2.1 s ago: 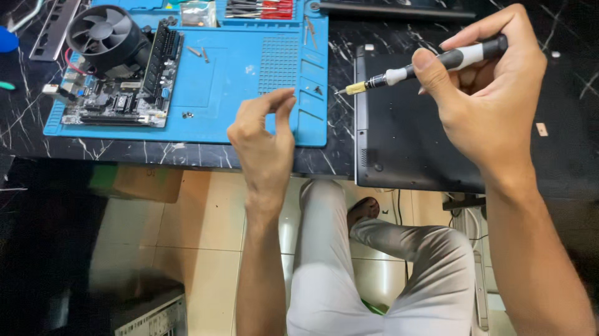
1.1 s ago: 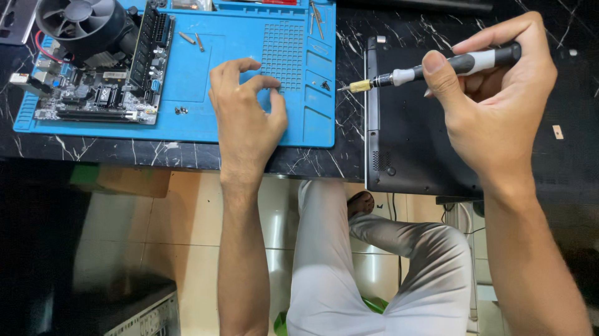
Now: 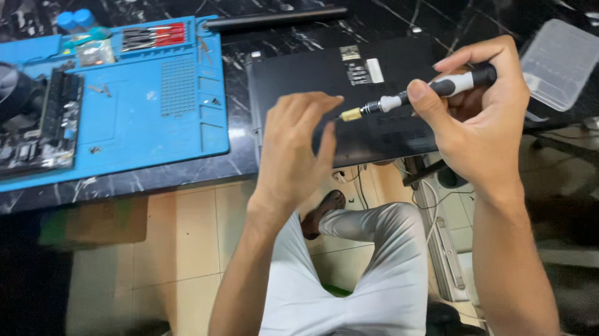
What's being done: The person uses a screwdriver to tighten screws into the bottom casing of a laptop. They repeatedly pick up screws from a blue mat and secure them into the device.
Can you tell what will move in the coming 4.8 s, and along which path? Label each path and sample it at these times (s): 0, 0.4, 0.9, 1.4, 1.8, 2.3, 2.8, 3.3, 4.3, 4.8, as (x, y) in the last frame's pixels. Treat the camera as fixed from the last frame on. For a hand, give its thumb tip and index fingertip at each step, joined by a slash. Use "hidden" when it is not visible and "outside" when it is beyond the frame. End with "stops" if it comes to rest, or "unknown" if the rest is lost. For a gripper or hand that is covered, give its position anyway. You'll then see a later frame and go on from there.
black and white precision screwdriver: (416, 94) (556, 122) (552, 123) (518, 100) (513, 96) (520, 88) (523, 90) (522, 92) (524, 102) (524, 101)
left hand: (327, 128)/(339, 107) (459, 155)/(465, 131) (452, 153)/(461, 129) (455, 152)/(462, 129) (451, 153)/(461, 134) (450, 153)/(456, 120) (443, 158)/(450, 118) (444, 156)/(450, 118) (450, 156)/(451, 118) (449, 153)/(449, 118)
right hand: (413, 85)/(448, 73) (550, 118)/(594, 113) (538, 123)/(572, 115) (495, 106)/(494, 97) (484, 97)/(505, 86) (516, 94)/(507, 74) (508, 92)/(518, 87) (539, 103)/(528, 86) (534, 102)/(523, 93) (518, 104)/(529, 92)

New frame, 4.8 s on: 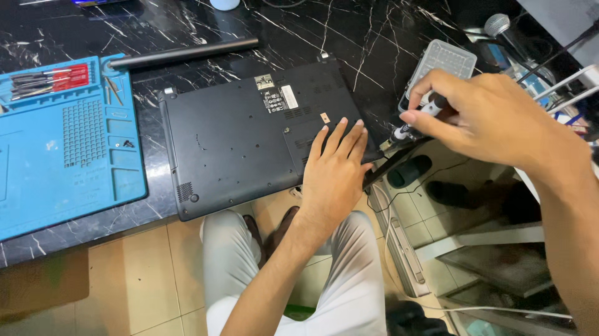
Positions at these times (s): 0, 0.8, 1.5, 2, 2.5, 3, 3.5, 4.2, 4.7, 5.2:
black and white precision screwdriver: (416, 119) (419, 120) (301, 113) (88, 114) (124, 112) (163, 105) (186, 129) (128, 141) (118, 142) (137, 139)
left hand: (371, 169)/(366, 136) (370, 170)/(365, 136) (226, 163)/(230, 161) (60, 169)/(61, 168) (77, 169)/(79, 168) (27, 165)/(28, 158) (135, 187)/(137, 157) (138, 192)/(148, 173) (146, 189)/(149, 173) (138, 192)/(149, 167)
right hand: (411, 123)/(419, 111) (425, 134)/(426, 109) (302, 107)/(325, 90) (85, 110)/(125, 93) (119, 105)/(159, 91) (164, 94)/(192, 86) (184, 124)/(191, 113) (105, 153)/(123, 136) (131, 160)/(122, 140) (143, 145)/(135, 139)

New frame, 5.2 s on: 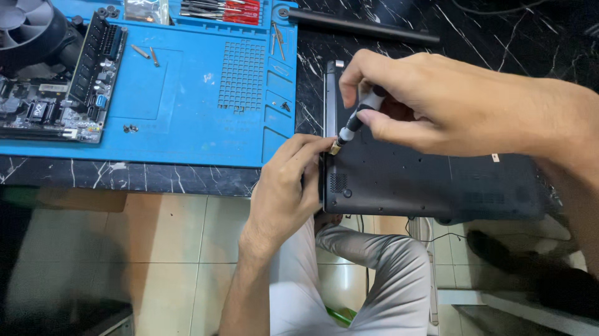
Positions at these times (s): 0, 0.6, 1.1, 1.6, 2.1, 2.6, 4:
left hand: (311, 165)/(335, 145) (348, 181)/(336, 129) (349, 184)/(336, 131) (350, 184)/(336, 130) (348, 184)/(336, 130) (348, 184)/(335, 129) (349, 189)/(341, 138)
right hand: (366, 126)/(352, 114) (349, 103)/(351, 104) (372, 126)/(360, 100) (374, 125)/(358, 115) (351, 126)/(359, 115) (367, 138)/(359, 111) (385, 141)/(369, 111)

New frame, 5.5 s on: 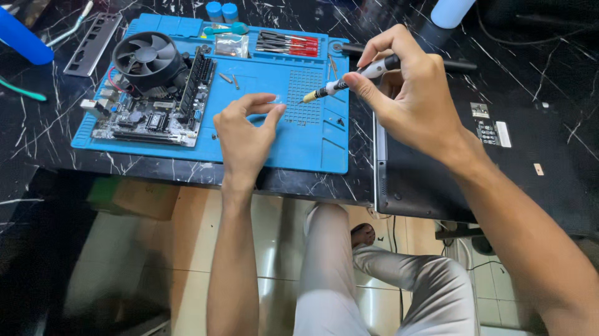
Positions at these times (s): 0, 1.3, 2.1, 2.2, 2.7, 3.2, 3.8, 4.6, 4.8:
black and white precision screwdriver: (348, 81) (529, 133) (548, 147) (545, 144) (548, 146) (548, 141) (549, 144) (592, 151) outside
left hand: (285, 111)/(280, 105) (429, 164)/(444, 146) (488, 193)/(484, 140) (490, 195)/(480, 136) (490, 209)/(477, 127) (486, 210)/(475, 128) (441, 165)/(463, 121) (463, 179)/(449, 108) (478, 189)/(465, 116)
right hand: (345, 83)/(368, 71) (530, 122)/(561, 115) (542, 151)/(564, 134) (537, 148)/(557, 132) (535, 151)/(550, 136) (529, 146)/(544, 132) (540, 139)/(563, 156) (586, 154)/outside outside

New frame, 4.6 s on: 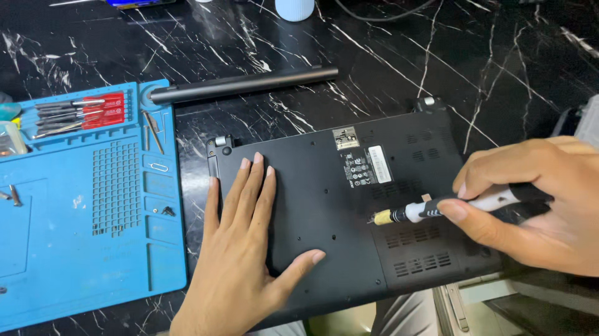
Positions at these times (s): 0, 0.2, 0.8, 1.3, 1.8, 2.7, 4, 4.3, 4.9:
black and white precision screwdriver: (456, 204) (489, 211) (520, 187) (506, 178) (493, 173) (499, 191) (492, 188) (497, 191) (486, 195)
left hand: (322, 259)/(274, 172) (341, 272)/(292, 183) (450, 263)/(419, 192) (457, 253)/(427, 189) (459, 254)/(428, 191) (480, 246)/(470, 189) (493, 183)/(490, 174) (500, 197)/(493, 195) (495, 201)/(502, 187)
right hand: (449, 211)/(468, 189) (481, 214)/(505, 188) (519, 195)/(541, 174) (490, 176)/(508, 164) (490, 190)/(471, 162) (489, 182)/(487, 165) (531, 166)/(492, 104) (539, 165)/(498, 105) (529, 170)/(486, 112)

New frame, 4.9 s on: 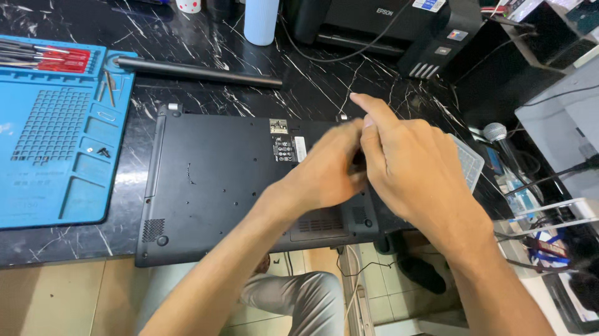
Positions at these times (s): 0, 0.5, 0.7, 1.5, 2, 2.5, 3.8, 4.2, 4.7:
black and white precision screwdriver: (359, 157) (369, 155) (365, 148) (364, 148) (379, 159) (382, 154) (103, 103) (58, 99) (76, 101)
left hand: (366, 165)/(370, 154) (364, 171)/(379, 164) (368, 159)/(359, 154) (366, 162)/(356, 150) (332, 188)/(337, 183) (306, 180)/(327, 177) outside (0, 129)/outside (31, 145)/(20, 147)
right hand: (376, 130)/(360, 102) (385, 128)/(371, 100) (384, 127)/(370, 99) (383, 125)/(370, 104) (383, 158)/(377, 139) (380, 150)/(389, 142) (106, 99)/(123, 92) (57, 97)/(76, 88) (78, 98)/(92, 91)

